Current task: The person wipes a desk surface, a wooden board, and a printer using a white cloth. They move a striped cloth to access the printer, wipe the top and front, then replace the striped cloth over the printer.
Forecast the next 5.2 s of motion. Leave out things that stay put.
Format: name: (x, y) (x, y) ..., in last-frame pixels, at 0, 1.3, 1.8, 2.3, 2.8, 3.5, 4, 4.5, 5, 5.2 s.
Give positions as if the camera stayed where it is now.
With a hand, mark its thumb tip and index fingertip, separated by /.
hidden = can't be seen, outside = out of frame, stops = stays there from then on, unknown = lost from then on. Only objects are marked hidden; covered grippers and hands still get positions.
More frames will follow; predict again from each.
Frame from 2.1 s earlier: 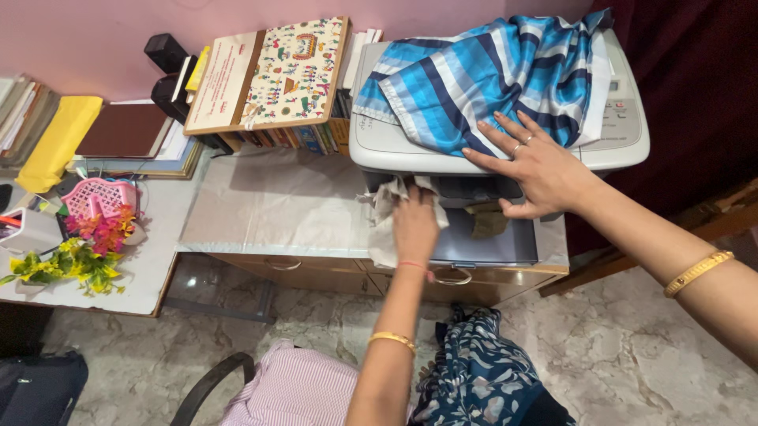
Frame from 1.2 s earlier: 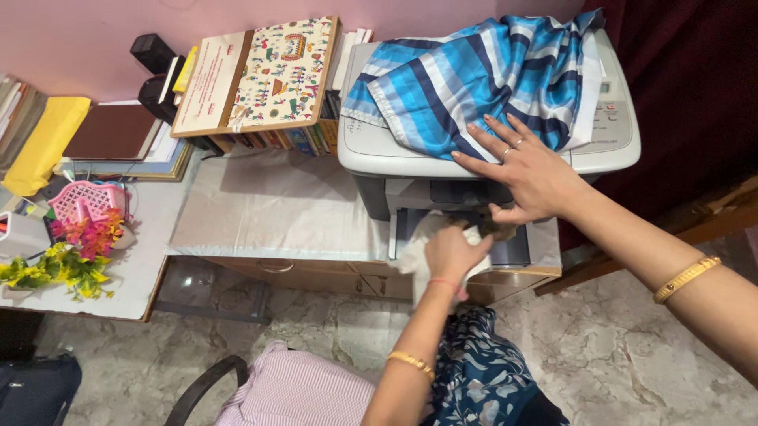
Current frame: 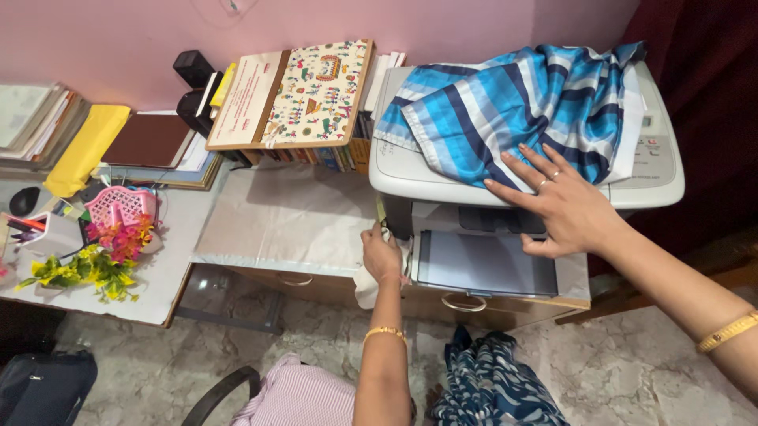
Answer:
white cloth: (370, 282) (386, 255) (387, 235) (378, 232) (396, 234) (451, 244) (426, 223) (463, 262) (435, 241) (451, 242)
small olive-green pouch: (381, 213) (366, 208) (364, 191) (362, 173) stops
left hand: (393, 235)/(379, 220) (355, 218)/(345, 217) (357, 159)/(348, 156) (341, 174)/(329, 176) (453, 239)/(445, 210) (538, 238)/(538, 230) (461, 236)/(457, 213) (460, 276)/(454, 247) (511, 219)/(513, 199) (520, 237)/(516, 210)
right hand: (525, 240)/(484, 180) (524, 235)/(483, 176) (527, 233)/(485, 175) (529, 233)/(485, 174) (528, 233)/(486, 172) (528, 230)/(493, 169) (528, 232)/(490, 170) (525, 230)/(491, 175) (531, 225)/(494, 176) (531, 228)/(493, 177)

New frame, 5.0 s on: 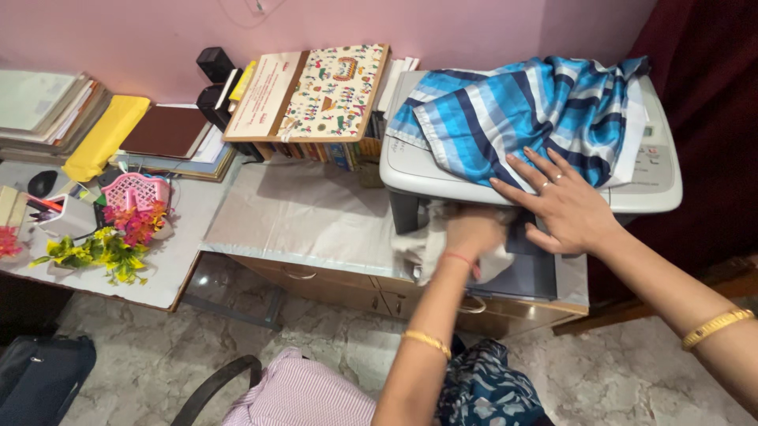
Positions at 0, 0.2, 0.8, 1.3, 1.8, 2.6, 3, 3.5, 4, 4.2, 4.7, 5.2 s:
white cloth: (436, 243) (451, 244) (451, 259) (452, 269) (580, 289) (541, 283) (518, 270) (483, 249) (447, 258) (419, 254) (467, 241) (436, 241)
left hand: (510, 224)/(512, 206) (518, 242)/(515, 216) (454, 237)/(447, 200) (450, 274)/(439, 244) (588, 222)/(589, 192) (488, 257)/(478, 242) (529, 241)/(515, 241) (551, 258)/(533, 235) (401, 241)/(394, 236) (380, 257)/(380, 246) (509, 251)/(504, 234) (505, 241)/(498, 229)
right hand: (529, 229)/(495, 180) (528, 232)/(494, 181) (530, 234)/(491, 180) (528, 243)/(494, 183) (544, 224)/(504, 178) (545, 232)/(498, 186) (548, 232)/(501, 186) (530, 240)/(498, 182) (536, 270)/(489, 183) (543, 268)/(485, 184) (536, 243)/(486, 179) (536, 241)/(487, 179)

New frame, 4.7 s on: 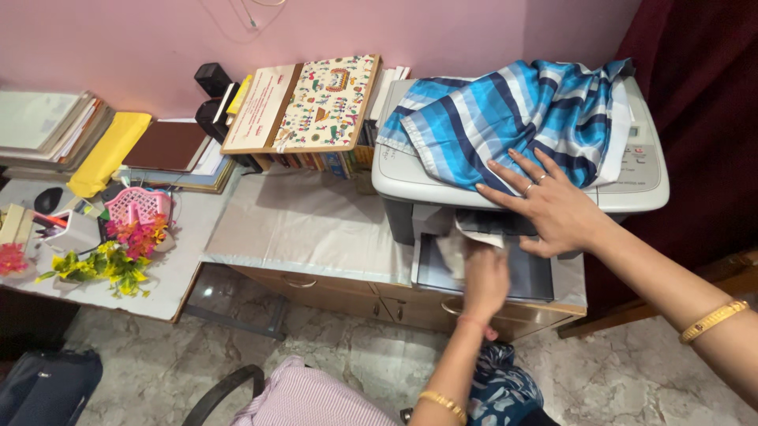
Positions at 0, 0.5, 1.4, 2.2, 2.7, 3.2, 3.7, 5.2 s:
white cloth: (462, 245) (431, 246) (497, 254) (524, 290) (546, 306) (501, 275) (506, 260) (449, 281)
dark translucent printer tray cover: (497, 270) (497, 270) (497, 270) (497, 270) (497, 270) (468, 246) (484, 234) (491, 236)
left hand: (502, 254)/(498, 238) (498, 244)/(492, 233) (526, 269)/(513, 243) (513, 274)/(510, 260) (544, 290)/(532, 252) (475, 293)/(478, 284) (477, 253)/(482, 241) (420, 306)/(412, 287)
right hand: (527, 246)/(475, 184) (526, 244)/(476, 184) (515, 245)/(474, 184) (520, 240)/(477, 180) (516, 240)/(480, 181) (517, 242)/(479, 183) (520, 248)/(478, 185) (532, 266)/(481, 226)

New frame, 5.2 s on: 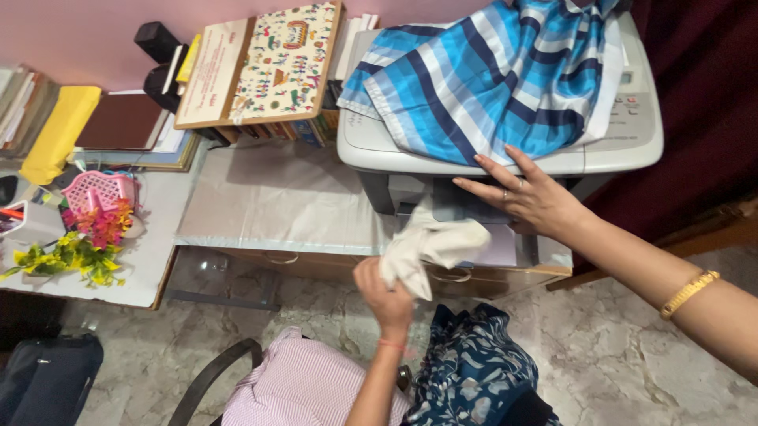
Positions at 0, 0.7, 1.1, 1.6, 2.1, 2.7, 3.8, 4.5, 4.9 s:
white cloth: (429, 248) (474, 242) (475, 242) (485, 275) (411, 240) (421, 238) (422, 257) (390, 224) (396, 255)
dark translucent printer tray cover: (456, 211) (468, 199) (458, 195) (451, 200) (439, 202) (435, 211) (443, 210) (439, 211) (435, 208)
left hand: (400, 276)/(391, 258) (530, 235)/(520, 212) (521, 249)/(514, 231) (479, 279)/(472, 274) (441, 229)/(429, 227) (437, 239)/(426, 238) (421, 271)/(413, 253) (413, 228)/(410, 229) (407, 267)/(406, 261)
right hand: (514, 227)/(459, 189) (509, 211)/(460, 185) (513, 219)/(459, 186) (511, 224)/(459, 184) (510, 219)/(469, 177) (511, 219)/(477, 177) (515, 216)/(487, 177) (512, 219)/(482, 177) (512, 220)/(479, 179)

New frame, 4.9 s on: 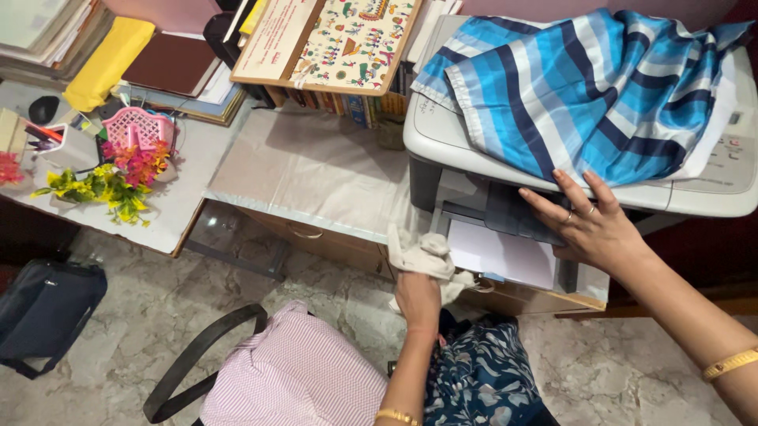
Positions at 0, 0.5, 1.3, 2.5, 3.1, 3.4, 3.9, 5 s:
white cloth: (424, 258) (460, 243) (515, 258) (440, 240) (447, 246) (450, 241) (425, 279) (433, 246)
dark translucent printer tray cover: (500, 219) (499, 219) (520, 233) (558, 277) stops
left hand: (434, 273)/(433, 266) (467, 251)/(461, 252) (499, 272)/(501, 259) (495, 227)/(487, 206) (506, 248)/(481, 219) (539, 218)/(524, 192) (430, 290)/(424, 265) (434, 259)/(431, 236)
right hand: (557, 250)/(534, 201) (554, 246)/(533, 201) (550, 224)/(531, 201) (542, 227)/(530, 206) (548, 230)/(527, 202) (547, 232)/(525, 203) (532, 249)/(542, 213) (541, 256)/(527, 218)

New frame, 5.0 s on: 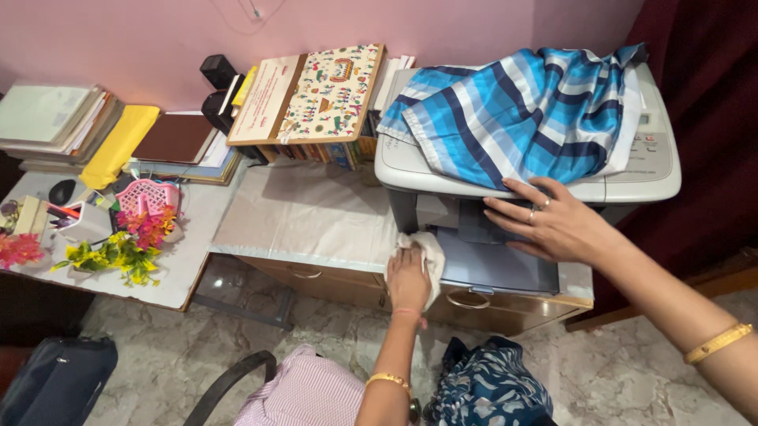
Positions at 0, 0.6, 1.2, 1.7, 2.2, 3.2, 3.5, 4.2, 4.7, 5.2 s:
white cloth: (424, 258) (423, 242) (423, 230) (473, 260) (472, 265) (453, 281) (462, 320) (431, 228) (359, 213) (105, 307)
blue striped cloth: (515, 114) (515, 114) (515, 114) (515, 114) (515, 114) (511, 120) (504, 140) (513, 129) (501, 114) (260, 197)
left hand: (426, 269)/(421, 249) (421, 251)/(413, 239) (461, 209)/(457, 201) (544, 243)/(540, 224) (530, 258)/(526, 254) (477, 325)/(474, 309) (437, 323)/(435, 317) (411, 201)/(406, 201) (364, 164)/(352, 142) (181, 288)/(179, 282)
right hand: (511, 247)/(493, 215) (529, 235)/(484, 214) (530, 232)/(486, 213) (522, 236)/(486, 212) (516, 236)/(487, 202) (495, 195)/(483, 163) (510, 220)/(510, 210) (597, 208)/(591, 162) (602, 127)/(594, 104) (350, 223)/(341, 222)

